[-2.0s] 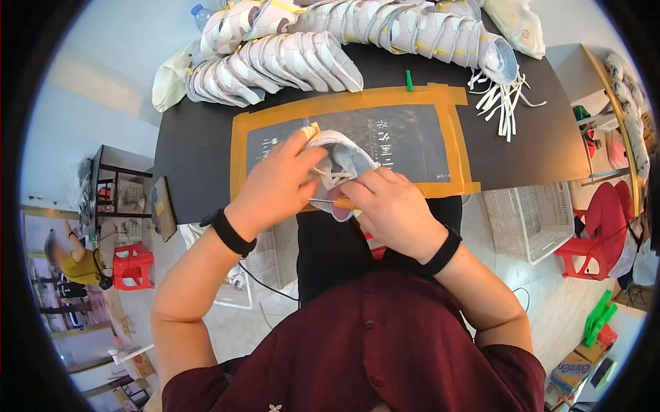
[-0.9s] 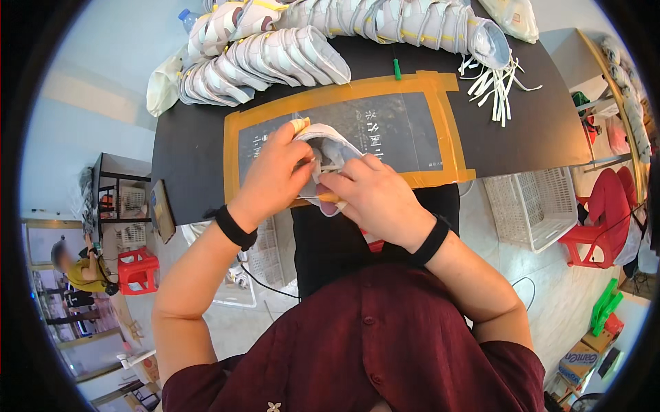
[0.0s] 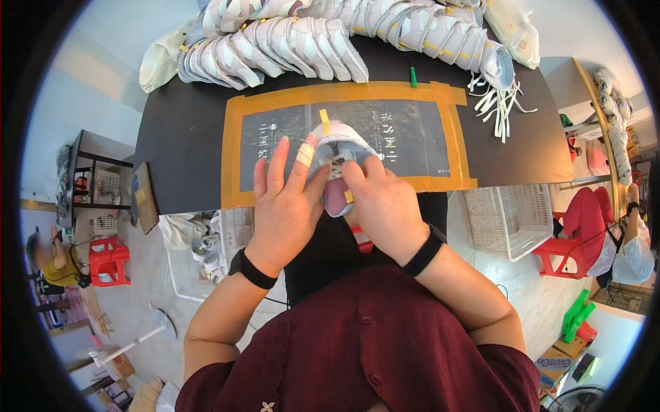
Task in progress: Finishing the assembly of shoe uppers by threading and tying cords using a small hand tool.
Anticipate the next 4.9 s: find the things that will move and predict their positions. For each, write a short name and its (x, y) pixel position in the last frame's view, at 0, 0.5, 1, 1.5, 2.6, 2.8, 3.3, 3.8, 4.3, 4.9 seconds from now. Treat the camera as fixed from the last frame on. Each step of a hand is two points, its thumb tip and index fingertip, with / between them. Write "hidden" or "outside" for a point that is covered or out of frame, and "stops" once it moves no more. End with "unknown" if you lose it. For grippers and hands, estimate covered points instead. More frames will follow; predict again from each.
left hand: (312, 195)/(326, 171) (315, 195)/(324, 170) (316, 195)/(326, 167) (310, 189)/(319, 170) (317, 160)/(316, 150) (318, 161)/(319, 150) (315, 158)/(316, 146) (309, 160)/(316, 149) (322, 147)/(324, 141) (312, 150)/(323, 142)
right hand: (359, 193)/(354, 179) (355, 174)/(352, 161) (350, 178)/(346, 162) (348, 157)/(346, 152) (350, 190)/(354, 173) (349, 192)/(352, 172) (348, 193)/(350, 174) (351, 195)/(354, 177) (351, 195)/(352, 177) (347, 181)/(353, 172)

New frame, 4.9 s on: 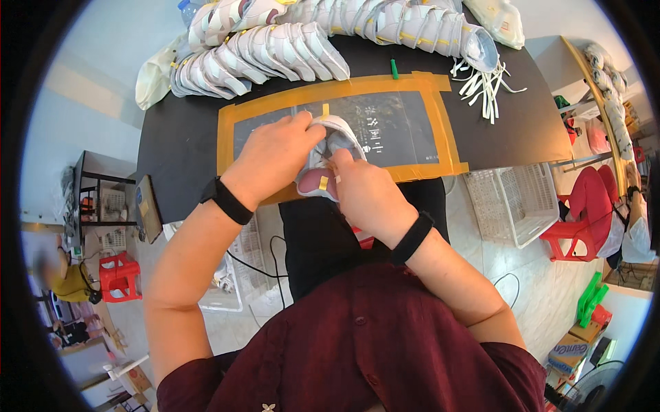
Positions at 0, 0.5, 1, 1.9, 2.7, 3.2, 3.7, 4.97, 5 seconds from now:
left hand: (300, 150)/(309, 141) (305, 147)/(309, 140) (307, 135)/(308, 130) (309, 138)/(312, 134) (307, 134)/(313, 129) (309, 133)/(315, 129) (316, 124)/(317, 122) (305, 130)/(312, 125) (304, 131)/(312, 126)
right hand: (335, 176)/(341, 168) (341, 162)/(343, 158) (336, 168)/(346, 159) (335, 167)/(344, 161) (329, 167)/(342, 157) (325, 168)/(338, 151) (330, 165)/(343, 150) (329, 159)/(343, 143) (329, 160)/(343, 144)

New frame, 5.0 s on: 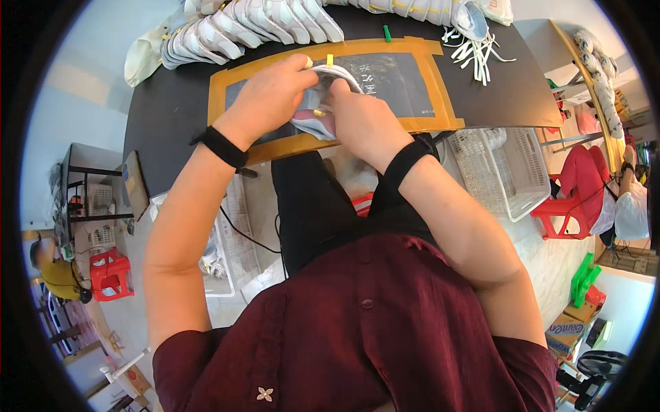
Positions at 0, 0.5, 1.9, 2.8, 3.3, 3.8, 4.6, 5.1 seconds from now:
white and mauve shoe upper: (321, 101) (324, 101) (351, 174) (210, 249) (186, 243) hidden hidden hidden
white and mauve shoe upper: (324, 20) (324, 20) (324, 20) (324, 20) (324, 20) (336, 12) (337, 106) (357, 87)
wooden-handled hook tool: hidden hidden (401, 171) (327, 185) (353, 33) (367, 3) (444, 68) (379, 74)
left hand: (300, 89)/(307, 84) (292, 104)/(309, 94) (318, 151)/(330, 157) (212, 252)/(204, 251) (256, 210)/(252, 189) (316, 210)/(322, 190) (302, 89)/(319, 71) (326, 82)/(321, 72)
right hand: (325, 116)/(339, 102) (349, 111)/(356, 105) (385, 188)/(351, 164) (319, 202)/(314, 199) (333, 43)/(334, 48) (350, 9)/(349, 10) (413, 93)/(412, 35) (375, 87)/(368, 50)

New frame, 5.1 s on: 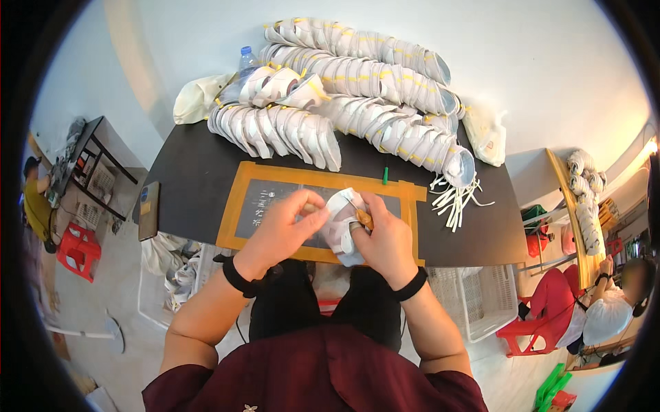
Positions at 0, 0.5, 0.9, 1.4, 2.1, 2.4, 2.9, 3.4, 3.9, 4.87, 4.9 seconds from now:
white and mauve shoe upper: (344, 225) (335, 214) (331, 204) (334, 207) (333, 208) (335, 214) (277, 173) (323, 223) (310, 216) (320, 218) (317, 218)
wooden-handled hook tool: (364, 217) (370, 208) (346, 231) (349, 235) (341, 230) (338, 238) (347, 272) (353, 250) (347, 249) (332, 240) (330, 240)
left hand: (323, 216)/(323, 204) (324, 218)/(329, 212) (328, 216)/(330, 212) (327, 218)/(330, 209) (326, 225)/(326, 216) (326, 225)/(323, 220) (261, 174)/(265, 169) (299, 221)/(311, 207) (295, 211)/(306, 203) (314, 228)/(312, 224) (312, 231)/(309, 228)
right hand: (358, 226)/(361, 195) (361, 215)/(372, 194) (348, 233)/(342, 234) (351, 238)/(336, 244) (342, 231)/(335, 235) (338, 243)/(329, 251) (353, 284)/(348, 288) (354, 255)/(345, 248) (343, 259)/(341, 244) (339, 244)/(333, 240) (338, 243)/(332, 240)

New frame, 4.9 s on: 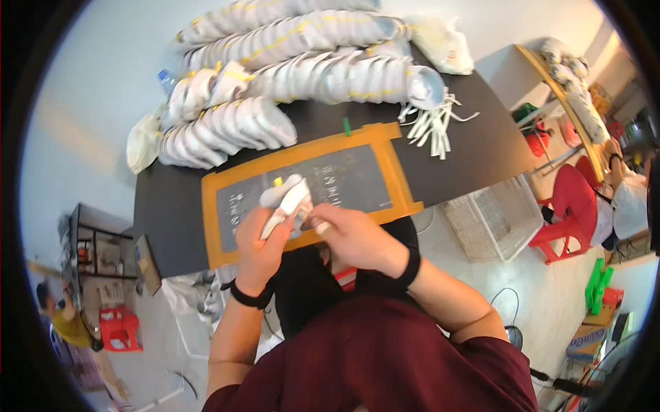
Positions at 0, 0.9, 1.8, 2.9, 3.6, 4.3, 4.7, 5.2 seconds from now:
white and mauve shoe upper: (287, 204) (299, 213) (275, 187) (288, 181) (297, 212) (294, 211) (294, 215) (292, 218)
wooden-handled hook tool: (309, 220) (335, 240) (458, 111) (477, 157) (360, 189) (325, 215) (327, 220) (321, 223)
white cord: hidden hidden (449, 120) (458, 178) (314, 211) (301, 216) (301, 220) (300, 223)
left hand: (286, 220)/(283, 218) (279, 203)/(280, 195) (257, 179)/(255, 164) (268, 196)/(272, 181) (287, 226)/(288, 215) (291, 226)/(293, 215) (291, 231)/(291, 220) (293, 233)/(291, 223)
right hand: (317, 221)/(313, 219) (334, 250)/(339, 248) (456, 122)/(458, 121) (458, 170)/(459, 165) (346, 203)/(346, 196) (311, 219)/(312, 212) (316, 224)/(312, 216) (313, 230)/(311, 221)

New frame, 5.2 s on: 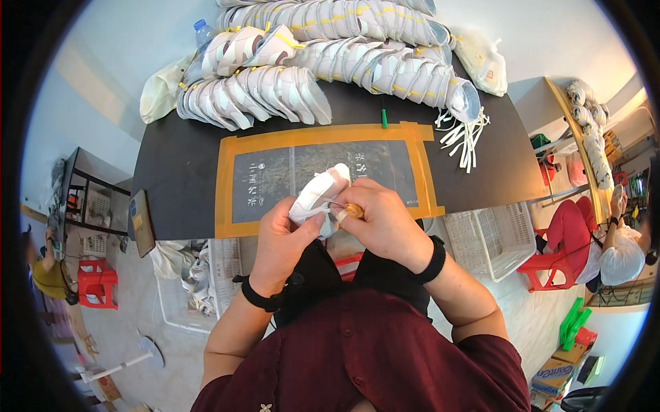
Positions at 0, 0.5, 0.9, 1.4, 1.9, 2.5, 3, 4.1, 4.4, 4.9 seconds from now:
white and mauve shoe upper: (321, 199) (293, 156) (303, 163) (314, 169) (316, 173) (313, 168) (312, 167) (334, 190) (334, 195) (335, 198)
wooden-handled hook tool: (351, 209) (339, 183) (326, 193) (334, 192) (323, 188) hidden hidden (336, 217) (337, 225) (348, 230)
white cord: (328, 206) (323, 155) (336, 168) (342, 176) (348, 173) (344, 166) (350, 168) (369, 184) (375, 190) (377, 190)
left hand: (320, 215)/(317, 204) (291, 172)/(288, 162) (303, 181)/(298, 172) (308, 184)/(306, 174) (307, 186)/(305, 186) (308, 180)/(309, 176) (307, 182)/(308, 179) (325, 220)/(327, 209) (329, 226)/(331, 215) (325, 234)/(334, 214)
right hand: (341, 216)/(340, 206) (348, 195)/(343, 183) (334, 200)/(323, 192) (341, 196)/(326, 196) (330, 196)/(325, 206) (331, 192)/(330, 198) (328, 194)/(333, 192) (341, 219)/(334, 225) (347, 215)/(342, 221) (351, 233)/(342, 246)

